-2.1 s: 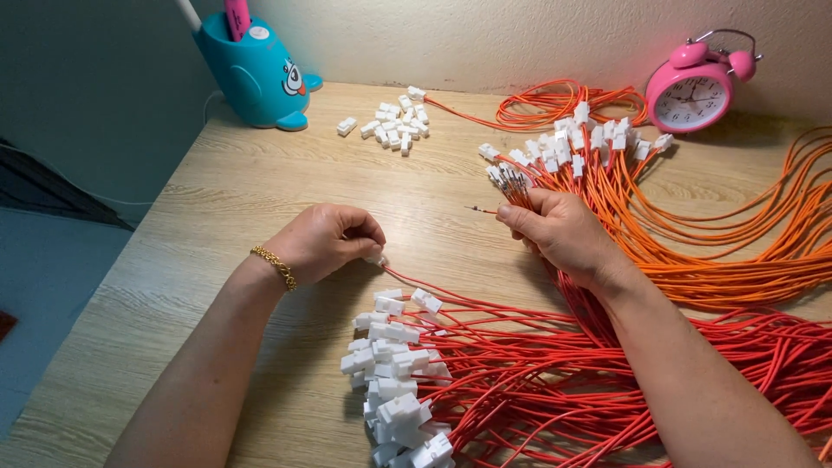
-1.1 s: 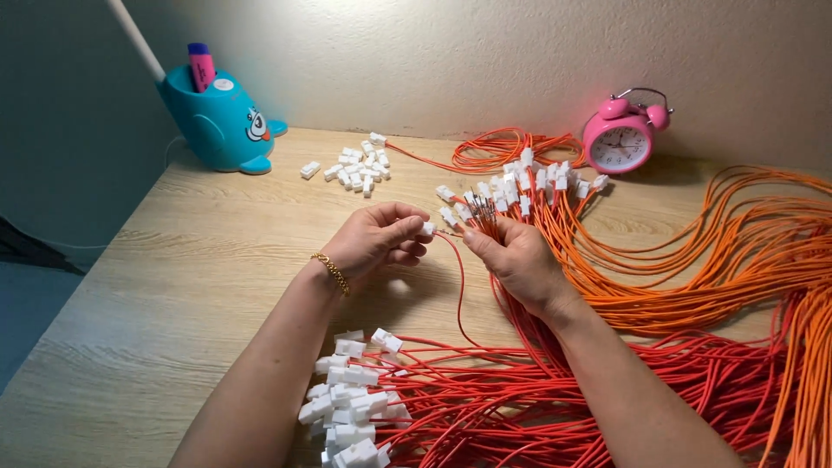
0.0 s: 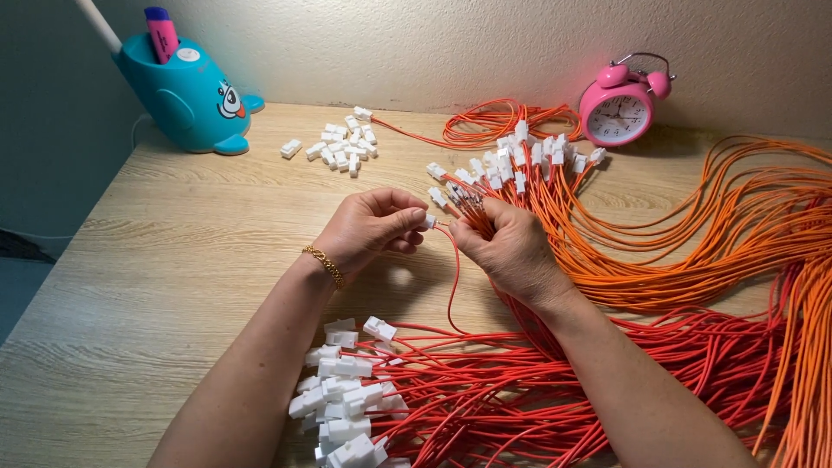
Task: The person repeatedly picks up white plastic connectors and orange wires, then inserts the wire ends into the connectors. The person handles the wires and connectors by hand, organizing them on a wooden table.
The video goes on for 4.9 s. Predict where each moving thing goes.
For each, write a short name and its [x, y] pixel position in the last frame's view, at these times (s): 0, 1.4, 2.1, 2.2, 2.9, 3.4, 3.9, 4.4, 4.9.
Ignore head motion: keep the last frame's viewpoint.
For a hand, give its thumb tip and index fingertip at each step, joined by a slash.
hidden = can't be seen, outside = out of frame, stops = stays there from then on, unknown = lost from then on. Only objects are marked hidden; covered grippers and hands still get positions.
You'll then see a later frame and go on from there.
bunch of orange wires with metal tips: [476, 216] [454, 231] [484, 202] [483, 204] [479, 207] [480, 205] [469, 209] [490, 198] [493, 200]
white connector on red wire: [429, 221] [430, 202] [444, 196] stops
white connector on red wire: hidden hidden hidden hidden [357, 324] [395, 216] [432, 208] [425, 205] [419, 202]
left hand: [424, 214]/[425, 208] [423, 210]/[421, 193] [365, 336]/[369, 311] [363, 342]/[361, 321] [345, 339]/[342, 321] [406, 227]/[409, 202] [439, 208]/[438, 198] [428, 212]/[436, 191] [419, 206]/[430, 183]
right hand: [460, 226]/[466, 235] [438, 240]/[437, 257] [478, 207]/[487, 226] [476, 209]/[487, 226] [474, 211]/[483, 218] [471, 212]/[478, 213] [445, 224]/[449, 234] [461, 204]/[465, 214] [467, 215]/[471, 210]

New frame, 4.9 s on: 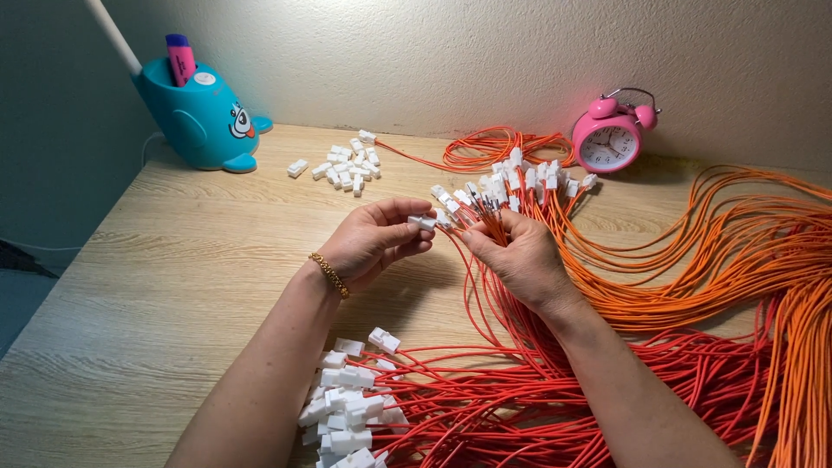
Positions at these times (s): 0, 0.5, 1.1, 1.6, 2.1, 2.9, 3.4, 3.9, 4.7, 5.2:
bunch of orange wires with metal tips: [491, 222] [491, 225] [484, 231] [481, 230] [458, 236] [444, 322] [466, 257] [478, 250] [495, 236] [490, 220]
white connector on red wire: [421, 222] [426, 220] [441, 234] [446, 236] [433, 233] [424, 240] [424, 240] [424, 240] [424, 240] hidden
white connector on red wire: hidden hidden hidden hidden hidden [371, 352] [374, 313] [376, 277] [387, 235] [424, 241]
left hand: [421, 226]/[432, 205] [422, 221]/[432, 211] [434, 225]/[440, 224] [441, 228]/[446, 226] [432, 242]/[414, 203] [393, 367]/[392, 359] [370, 291]/[359, 276] [380, 323]/[375, 318] [391, 248]/[389, 233] [423, 222]/[427, 204]
right hand: [467, 236]/[471, 231] [466, 237]/[470, 233] [464, 241]/[470, 240] [463, 242]/[469, 245] [446, 253]/[447, 259] [438, 353]/[453, 355] [458, 284]/[454, 290] [462, 273]/[465, 277] [484, 266]/[486, 264] [483, 226]/[484, 243]

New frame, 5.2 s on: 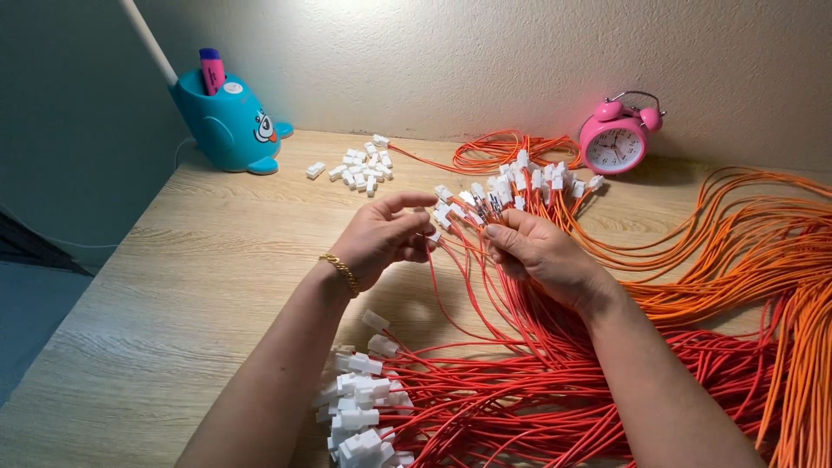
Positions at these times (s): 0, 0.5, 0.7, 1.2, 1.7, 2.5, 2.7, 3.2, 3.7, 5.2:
bunch of orange wires with metal tips: [494, 217] [475, 224] [472, 225] [480, 224] [494, 231] [488, 231] [489, 231] [488, 228] [490, 228] [475, 225]
white connector on red wire: [432, 237] [449, 225] [449, 223] [443, 220] [437, 222] [448, 225] [449, 226] [451, 227] [453, 228] [445, 224]
left hand: [430, 219]/[435, 202] [454, 223]/[455, 223] [452, 219]/[454, 218] [448, 220]/[450, 223] [428, 212]/[440, 201] [442, 217]/[446, 201] [444, 219]/[447, 206] [447, 220]/[449, 207] [449, 222]/[450, 209] [449, 221]/[441, 200]
right hand: [488, 223]/[489, 239] [469, 234]/[473, 250] [469, 234]/[473, 249] [471, 235]/[473, 245] [476, 237]/[485, 248] [475, 241]/[488, 253] [476, 242]/[484, 253] [478, 241]/[485, 249] [479, 241]/[482, 250] [463, 224]/[454, 237]

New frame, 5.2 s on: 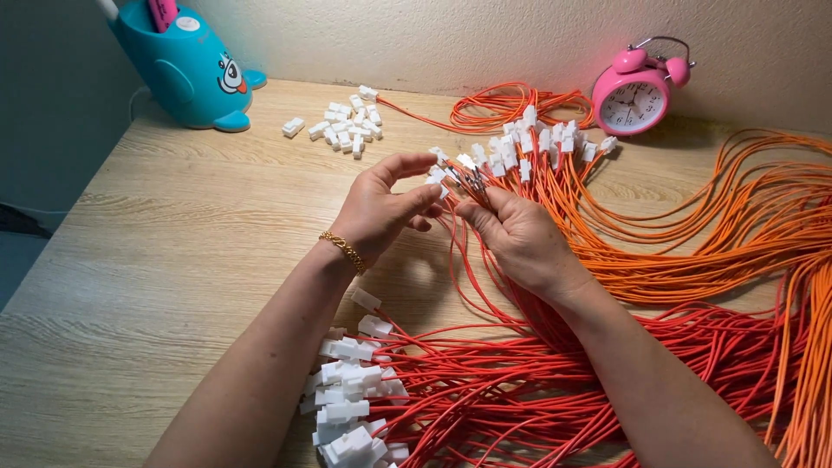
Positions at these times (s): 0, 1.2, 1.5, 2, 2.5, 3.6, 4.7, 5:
bunch of orange wires with metal tips: [476, 192] [454, 223] [450, 230] [451, 228] [461, 214] [493, 189] [495, 188] [478, 202]
white connector on red wire: [439, 190] [418, 202] [418, 202] [418, 202] [418, 202] [418, 202] hidden hidden
white connector on red wire: hidden [370, 324] [398, 335] [427, 314] [408, 294] [391, 191] [422, 193] [414, 188]
left hand: [445, 187]/[436, 162] [404, 282]/[406, 278] [426, 328]/[414, 337] [439, 316]/[421, 323] [417, 302]/[423, 302] [400, 203]/[396, 175] [420, 199]/[426, 177] [402, 170]/[413, 167]
right hand: [462, 191]/[452, 206] [446, 244]/[445, 255] [445, 251]/[447, 266] [447, 248]/[451, 262] [451, 234]/[452, 252] [470, 201]/[469, 214] [473, 195]/[470, 204] [460, 215]/[460, 220]

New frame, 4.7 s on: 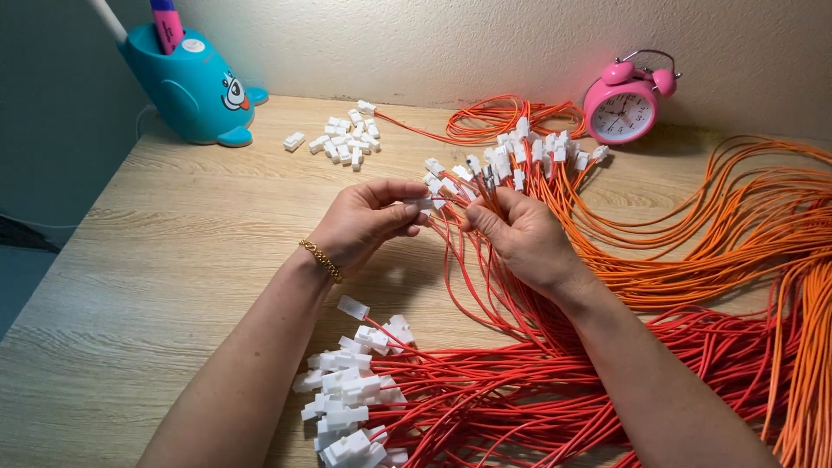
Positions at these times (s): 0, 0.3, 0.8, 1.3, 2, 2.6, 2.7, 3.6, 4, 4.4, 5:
bunch of orange wires with metal tips: [490, 199] [474, 213] [497, 203] [501, 200] [498, 204] [498, 203] [498, 203] [495, 204] [494, 201] [490, 205] [488, 211]
white connector on red wire: [420, 204] [413, 199] [430, 208] [431, 205] [441, 220] stops
left hand: [418, 210]/[424, 189] [401, 182]/[412, 179] [426, 206]/[421, 175] [426, 212]/[422, 175] [440, 223]/[441, 185] [444, 221]/[445, 186] [445, 221]/[445, 186] [438, 224]/[443, 206] [439, 216]/[442, 200] stops
right hand: [469, 205]/[466, 214] [457, 225]/[457, 230] [471, 216]/[473, 220] [475, 220]/[479, 228] [473, 229]/[474, 232] [470, 225]/[476, 227] [470, 224]/[475, 227] [469, 228]/[474, 234] [471, 221]/[474, 224] [469, 220]/[472, 225] [468, 223]/[468, 230]

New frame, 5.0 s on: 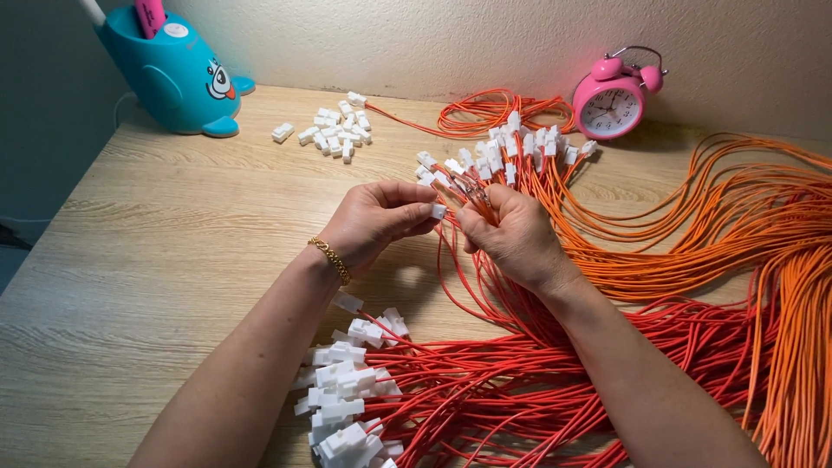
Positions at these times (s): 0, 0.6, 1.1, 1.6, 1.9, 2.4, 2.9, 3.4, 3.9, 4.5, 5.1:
bunch of orange wires with metal tips: [481, 204] [479, 206] [476, 208] [474, 203] [474, 207] [483, 178] [445, 219] [438, 220] [444, 233] [445, 321] [468, 244]
white connector on red wire: [438, 211] [436, 210] [428, 205] [427, 206] [432, 214] [422, 205] [409, 211] stops
white connector on red wire: hidden hidden hidden hidden hidden hidden [364, 332] [346, 326] [355, 343] [373, 355] [356, 229]
left hand: [432, 210]/[434, 195] [430, 210]/[431, 193] [422, 206]/[423, 190] [421, 205]/[422, 190] [427, 212]/[429, 198] [418, 205]/[418, 189] [377, 319]/[389, 275] [372, 349]/[362, 340] [363, 360]/[350, 353] [358, 409]/[350, 404] [369, 340]/[349, 322]
right hand: [461, 216]/[461, 223] [460, 216]/[460, 223] [459, 217]/[465, 225] [456, 212]/[458, 230] [452, 215]/[457, 233] [473, 185]/[470, 192] [434, 235]/[443, 253] [433, 234]/[441, 245] [427, 252]/[439, 252] [454, 368]/[454, 354] [461, 282]/[463, 280]

